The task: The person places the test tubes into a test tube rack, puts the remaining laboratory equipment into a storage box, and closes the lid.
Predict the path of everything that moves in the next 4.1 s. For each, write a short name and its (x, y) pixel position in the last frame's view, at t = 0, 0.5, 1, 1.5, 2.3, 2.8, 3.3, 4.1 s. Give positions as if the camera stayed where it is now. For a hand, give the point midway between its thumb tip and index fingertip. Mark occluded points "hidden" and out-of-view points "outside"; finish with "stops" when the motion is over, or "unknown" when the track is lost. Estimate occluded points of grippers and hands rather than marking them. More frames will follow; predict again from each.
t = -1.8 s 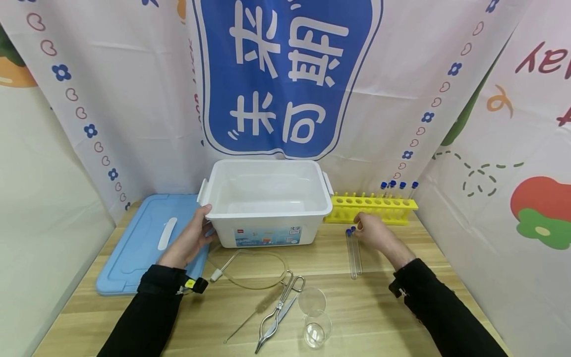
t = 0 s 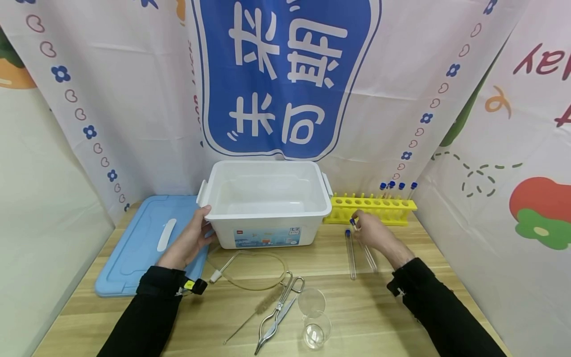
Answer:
clear test tube with blue cap: (364, 247) (366, 238) (367, 222) (369, 207) (375, 194) (378, 190) (377, 192) (374, 195)
right hand: (345, 226) (349, 214) (355, 198) (362, 187) (373, 176) (376, 173) (376, 176) (372, 179)

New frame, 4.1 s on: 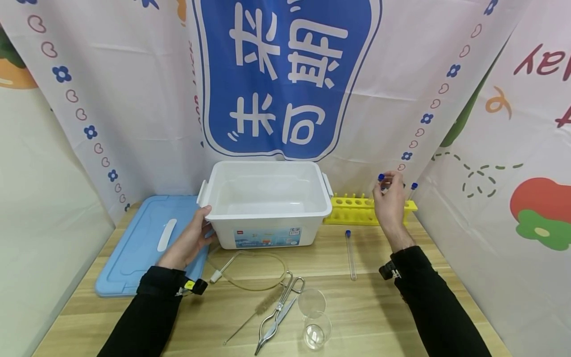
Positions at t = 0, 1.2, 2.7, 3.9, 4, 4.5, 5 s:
right hand: (373, 180) (366, 188) (341, 216) (339, 235) (339, 236) (341, 237) (340, 231)

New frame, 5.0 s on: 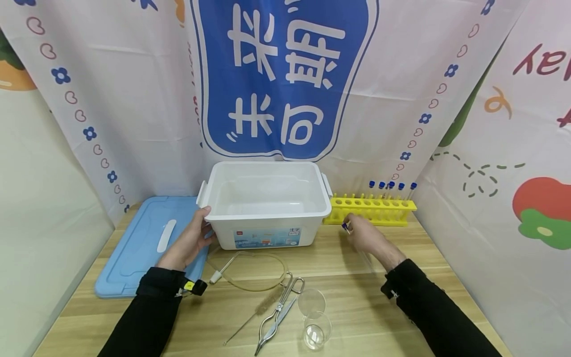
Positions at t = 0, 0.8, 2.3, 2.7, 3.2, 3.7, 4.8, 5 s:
clear test tube with blue cap: (359, 250) (360, 226) (367, 185) (364, 185) (362, 190) (360, 195) (357, 202) (356, 201)
right hand: (339, 231) (346, 202) (364, 171) (362, 170) (360, 175) (356, 181) (353, 188) (356, 187)

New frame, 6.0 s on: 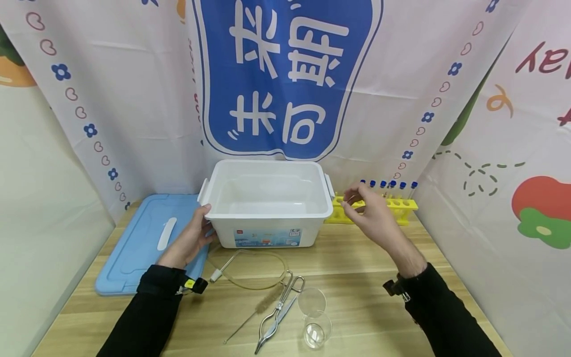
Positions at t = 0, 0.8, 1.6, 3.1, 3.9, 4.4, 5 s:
small glass beaker: (317, 330) (317, 330) (317, 330) (307, 309) (302, 261) (302, 234) (312, 195)
right hand: (335, 200) (301, 254) (298, 304) (291, 297) (290, 248) (294, 220) (301, 183)

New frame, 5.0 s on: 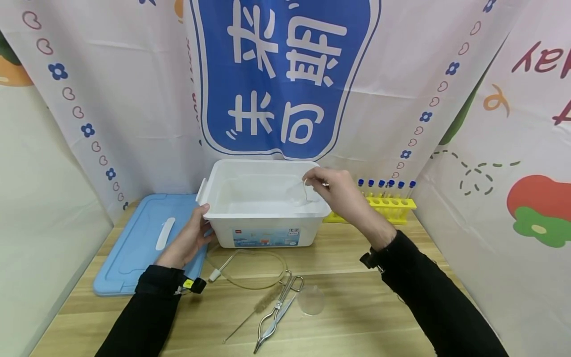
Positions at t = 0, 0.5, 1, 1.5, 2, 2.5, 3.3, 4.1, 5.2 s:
small glass beaker: (310, 194) (309, 189) (301, 198) (298, 206) hidden hidden hidden hidden hidden
right hand: (299, 183) (295, 181) (285, 192) (284, 206) (291, 217) (290, 217) (277, 200) (290, 199) (290, 243)

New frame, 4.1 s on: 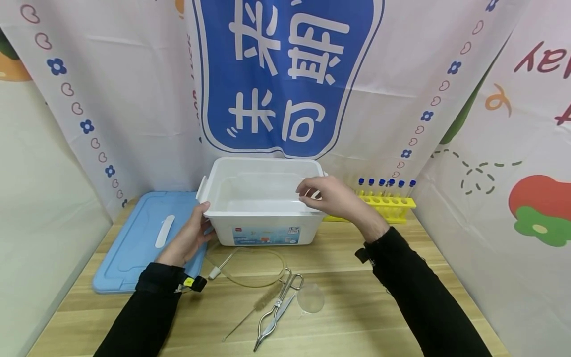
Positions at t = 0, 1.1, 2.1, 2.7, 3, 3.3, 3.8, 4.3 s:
clear funnel: (311, 297) (311, 297) (311, 297) (311, 298) (314, 294) (315, 284) (311, 266) (305, 245)
right hand: (291, 198) (290, 242) (307, 283) (306, 290) (299, 281) (297, 271) (295, 253) (293, 232)

